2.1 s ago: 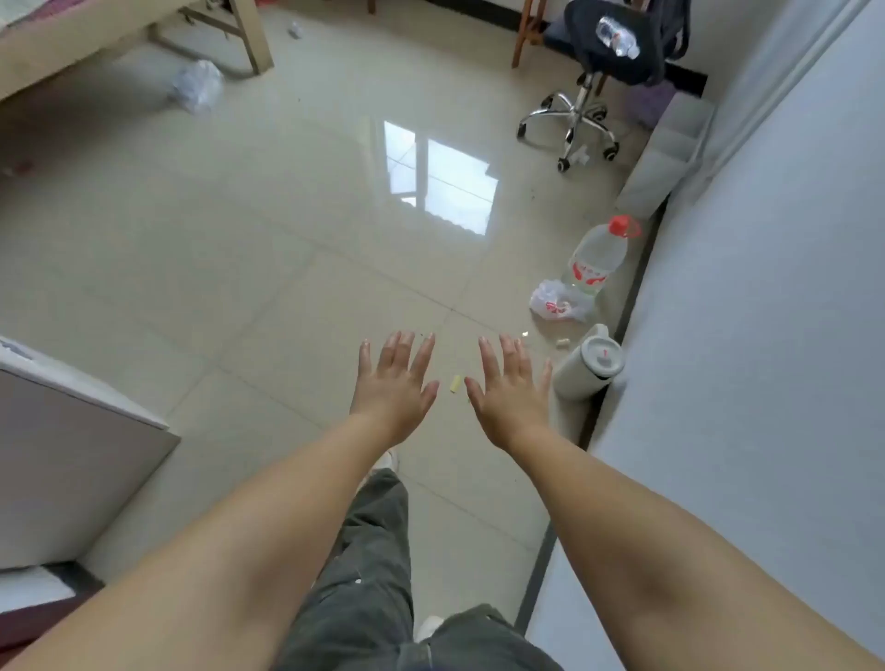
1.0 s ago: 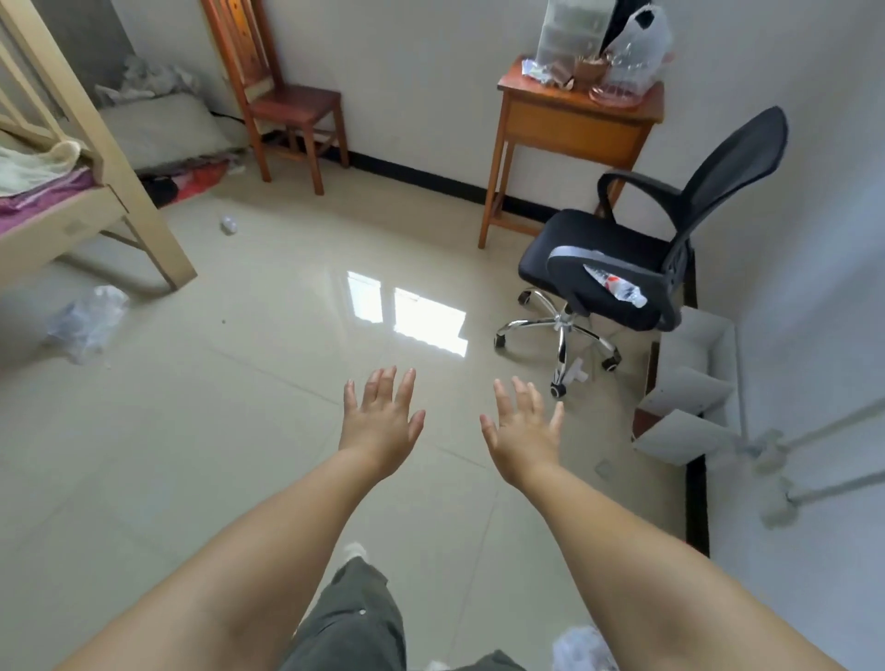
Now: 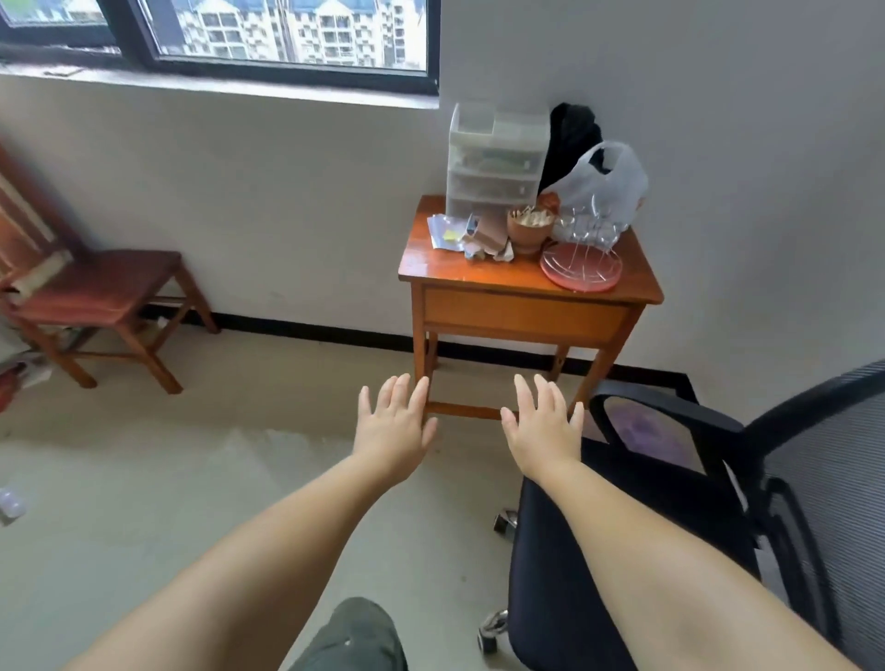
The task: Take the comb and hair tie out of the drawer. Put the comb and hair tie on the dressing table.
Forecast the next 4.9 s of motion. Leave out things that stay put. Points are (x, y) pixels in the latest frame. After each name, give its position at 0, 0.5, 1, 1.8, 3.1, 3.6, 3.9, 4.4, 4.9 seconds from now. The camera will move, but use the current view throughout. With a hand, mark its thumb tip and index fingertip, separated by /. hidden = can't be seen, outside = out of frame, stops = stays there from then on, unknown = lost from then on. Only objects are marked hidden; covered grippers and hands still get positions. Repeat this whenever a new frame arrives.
teal wide-tooth comb: hidden hidden hidden (491, 185) (499, 163) (276, 233) outside hidden hidden
thin teal tail comb: hidden hidden hidden hidden (480, 181) (249, 255) outside hidden hidden
beige and yellow hair tie: hidden hidden hidden (466, 196) (448, 169) (206, 302) outside hidden hidden
left hand: (432, 411)/(421, 372) (432, 213)/(429, 192) (456, 143)/(458, 140) (458, 150)/(459, 134) (440, 163)/(443, 165) (194, 303)/(196, 303) outside unknown
right hand: (507, 405)/(521, 373) (487, 237)/(499, 231) (495, 177)/(487, 170) (497, 204)/(490, 202) (496, 183)/(493, 182) (271, 259)/(287, 264) (14, 460)/(4, 463) unknown

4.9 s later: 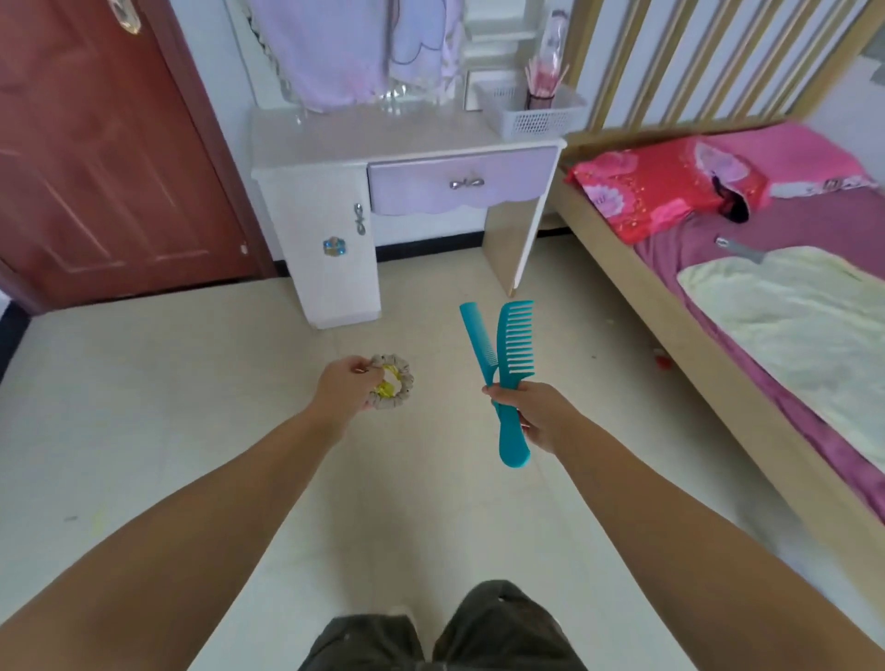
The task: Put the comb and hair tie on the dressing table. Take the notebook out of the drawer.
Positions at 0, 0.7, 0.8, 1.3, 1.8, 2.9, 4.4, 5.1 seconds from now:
teal wide-tooth comb: (513, 380) (476, 131) (465, 120) (450, 102) (456, 99) (460, 102) hidden hidden
thin teal tail comb: (484, 354) (464, 157) (455, 147) (446, 141) (443, 152) (443, 152) hidden hidden
beige and yellow hair tie: (389, 380) (413, 159) (410, 148) (421, 130) (417, 137) hidden hidden hidden
left hand: (382, 370)/(383, 372) (410, 155)/(410, 154) (411, 144)/(408, 144) (416, 126)/(417, 126) (402, 133)/(394, 131) (517, 215)/(539, 211) unknown
right hand: (484, 395)/(489, 393) (463, 160)/(467, 160) (454, 151)/(458, 150) (444, 132)/(449, 140) (458, 137)/(463, 138) (523, 247)/(539, 257) unknown

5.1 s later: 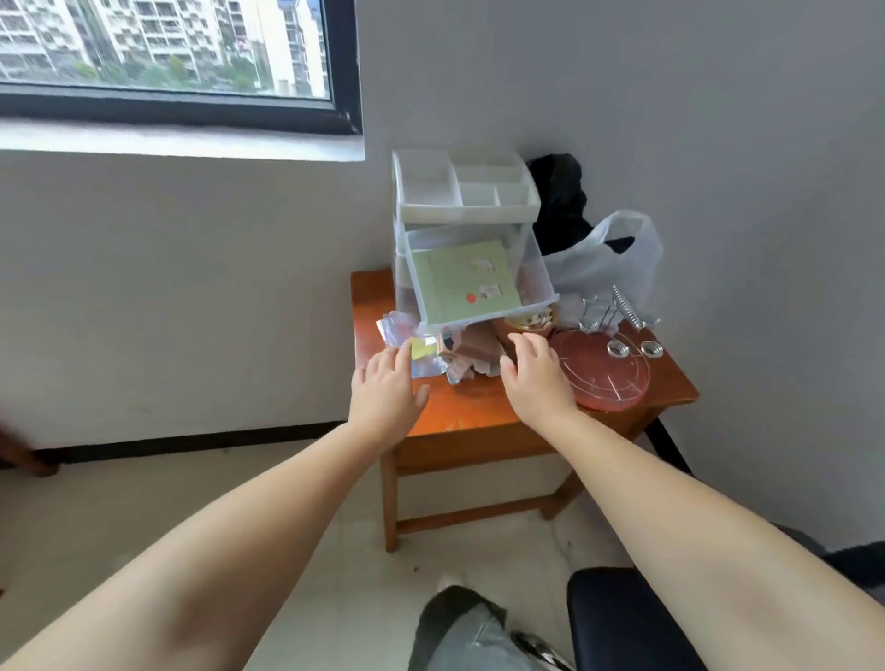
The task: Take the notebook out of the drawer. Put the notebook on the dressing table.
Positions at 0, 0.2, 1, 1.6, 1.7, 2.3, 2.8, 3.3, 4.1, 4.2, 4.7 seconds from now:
translucent plastic drawer: (477, 278) (477, 278) (446, 257) (460, 223) (459, 222) (469, 233) hidden hidden hidden hidden hidden
green cartoon notebook: (466, 281) (464, 280) (518, 253) (481, 282) (478, 280) (313, 283) (48, 585) hidden hidden hidden hidden
left hand: (425, 382)/(405, 340) (433, 339)/(411, 320) (426, 302)/(406, 308) (413, 233)/(392, 251) (412, 231)/(390, 252) (281, 305)/(296, 300) outside unknown
right hand: (506, 356)/(512, 334) (495, 287)/(500, 273) (557, 217)/(542, 216) (483, 249)/(483, 259) (480, 246)/(482, 257) (351, 298)/(342, 285) (82, 508)/(68, 528) unknown

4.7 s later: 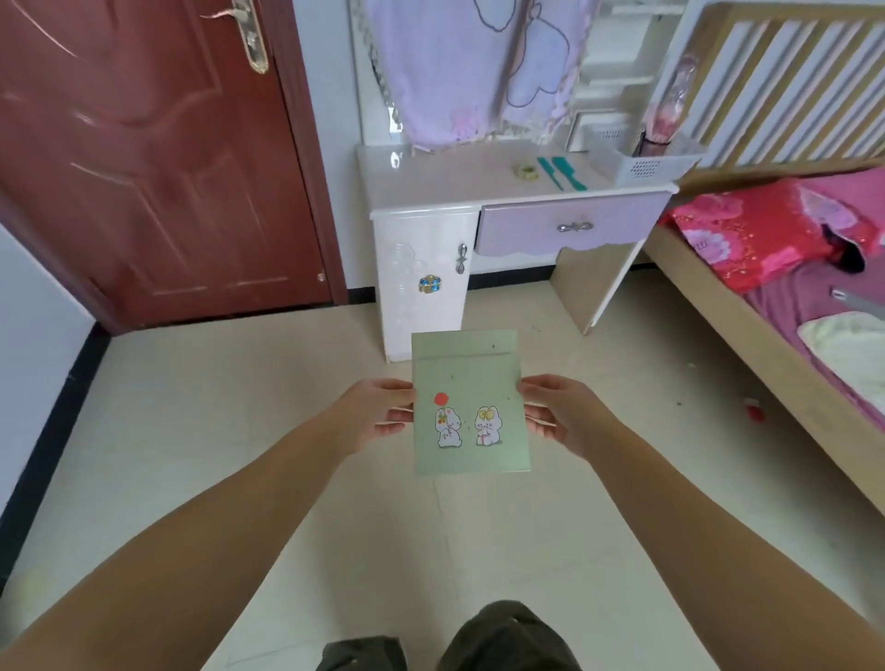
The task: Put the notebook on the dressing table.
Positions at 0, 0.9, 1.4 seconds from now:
green cartoon notebook: (470, 401) (480, 183) (482, 183)
left hand: (421, 394)/(422, 392) (455, 179)/(457, 180) (463, 177)/(460, 184)
right hand: (515, 390)/(512, 387) (502, 175)/(501, 174) (499, 172)/(500, 178)

